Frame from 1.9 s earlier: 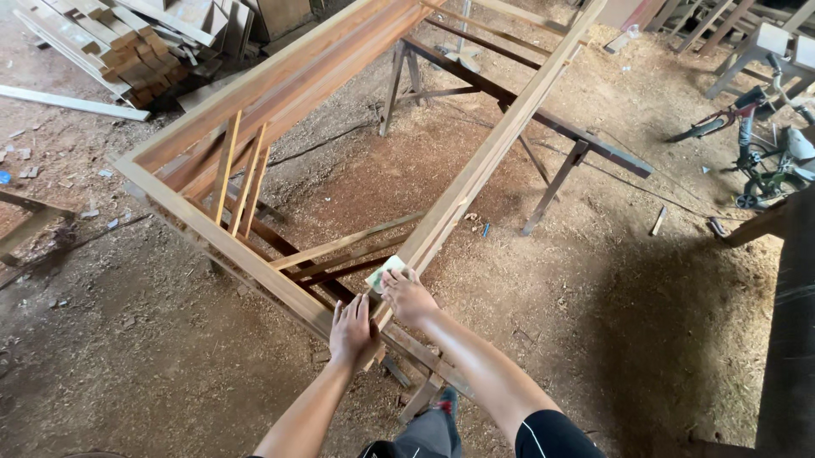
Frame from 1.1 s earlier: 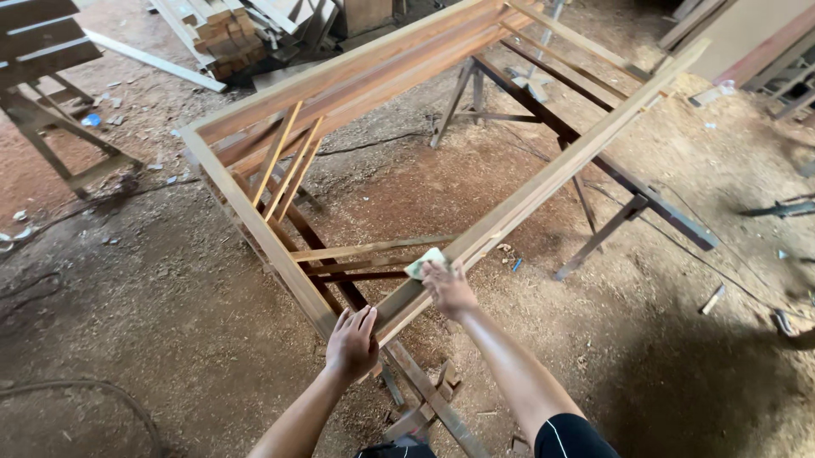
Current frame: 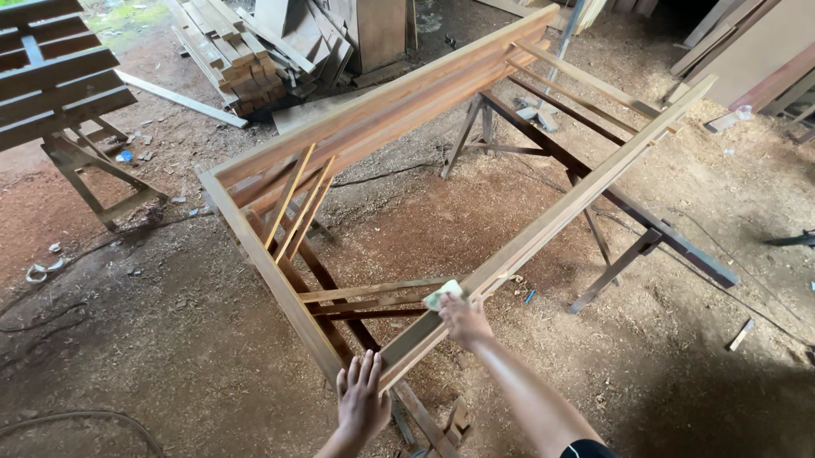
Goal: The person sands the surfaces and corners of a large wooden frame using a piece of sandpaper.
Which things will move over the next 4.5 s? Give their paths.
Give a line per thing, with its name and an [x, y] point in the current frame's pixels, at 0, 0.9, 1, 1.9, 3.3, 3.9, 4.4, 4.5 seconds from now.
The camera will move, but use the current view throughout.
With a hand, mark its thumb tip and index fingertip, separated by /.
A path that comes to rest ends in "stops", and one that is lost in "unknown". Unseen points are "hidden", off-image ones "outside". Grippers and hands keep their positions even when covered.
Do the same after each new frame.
pale green folded sandpaper: [443, 296] [421, 325] [434, 308] [494, 255] [541, 215] [537, 207] [551, 200] [530, 217]
left hand: [383, 393]/[375, 353] [396, 370]/[375, 347] [405, 353]/[382, 334] [444, 299]/[429, 308] [474, 285]/[450, 279] [472, 288]/[446, 280] [523, 245]/[501, 235] [526, 236]/[507, 227]
right hand: [443, 313]/[428, 303] [421, 343]/[411, 335] [436, 328]/[426, 321] [496, 269]/[486, 259] [546, 226]/[532, 219] [542, 219]/[531, 223] [556, 213]/[540, 210] [541, 229]/[527, 227]

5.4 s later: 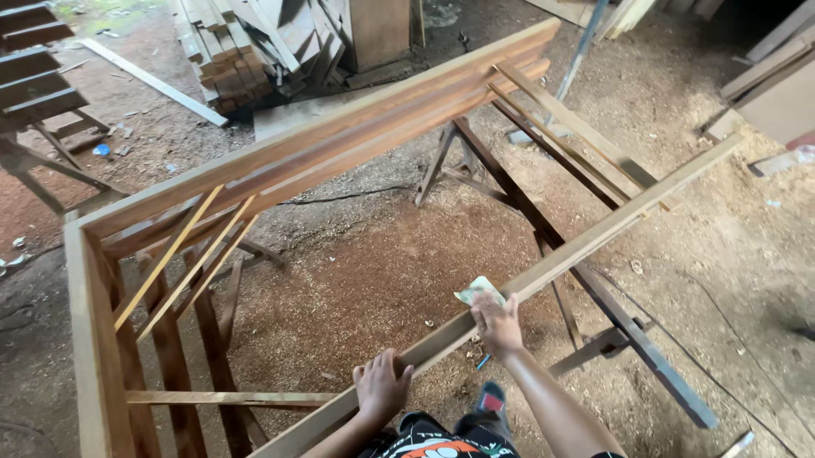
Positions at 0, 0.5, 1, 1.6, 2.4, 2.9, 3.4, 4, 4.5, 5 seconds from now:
pale green folded sandpaper: [479, 294] [494, 281] [512, 278] [529, 272] [571, 236] [570, 237] [582, 233] [585, 235] [601, 232] [594, 227]
left hand: [410, 368]/[390, 353] [456, 325]/[435, 300] [469, 311]/[456, 307] [468, 309]/[455, 305] [490, 301]/[476, 287] [509, 296]/[496, 281] [503, 288]/[488, 287] [497, 280]/[475, 285] [499, 280]/[479, 289] [498, 279]/[475, 283]
right hand: [470, 306]/[468, 291] [499, 298]/[478, 290] [516, 294]/[507, 280] [540, 288]/[524, 283] [567, 248]/[556, 240] [569, 250]/[558, 244] [587, 244]/[571, 240] [592, 253]/[574, 251] [605, 245]/[583, 240] [605, 242]/[578, 243]

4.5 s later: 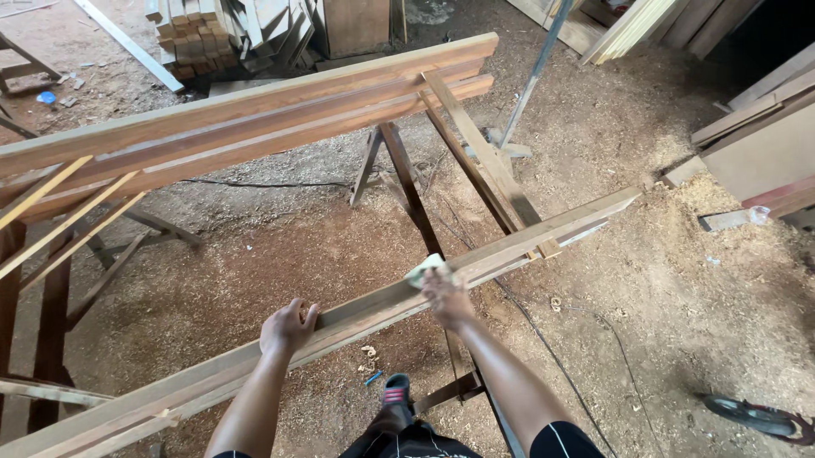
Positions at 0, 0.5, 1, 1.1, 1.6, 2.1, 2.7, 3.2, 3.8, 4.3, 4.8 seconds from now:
pale green folded sandpaper: [429, 271] [422, 265] [454, 253] [434, 261] [461, 250] [469, 244] [461, 252] [486, 239] [468, 250] [488, 242] [514, 232]
left hand: [316, 305]/[301, 310] [316, 304]/[300, 303] [332, 296]/[322, 295] [367, 286]/[356, 280] [415, 300]/[405, 288] [418, 299]/[406, 286] [419, 295]/[406, 285] [416, 296]/[406, 284] [451, 261]/[444, 249] [462, 252]/[450, 256] [447, 252]/[432, 253]
right hand: [426, 286]/[413, 276] [425, 284]/[406, 279] [453, 267]/[449, 252] [435, 277]/[430, 261] [462, 264]/[453, 256] [466, 258]/[462, 250] [461, 266]/[453, 252] [483, 253]/[475, 241] [475, 266]/[459, 258] [496, 264]/[486, 252] [521, 248]/[509, 243]

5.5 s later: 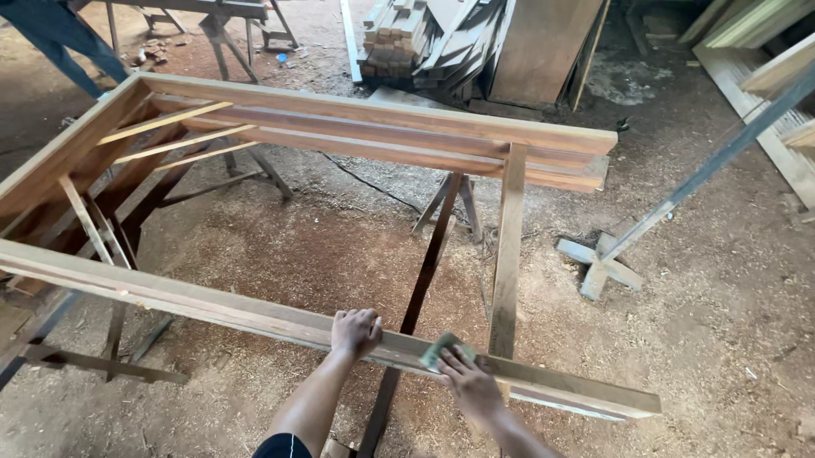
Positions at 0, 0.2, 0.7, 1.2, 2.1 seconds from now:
pale green folded sandpaper: [446, 352] [438, 347] [502, 358] [522, 363] [562, 383]
left hand: [380, 320]/[373, 322] [379, 317]/[373, 320] [419, 328]/[417, 314] [477, 359]/[457, 334] [477, 359]/[457, 338]
right hand: [444, 376]/[437, 361] [435, 365]/[425, 351] [489, 378]/[486, 363] [507, 385]/[504, 368] [566, 407]/[553, 389]

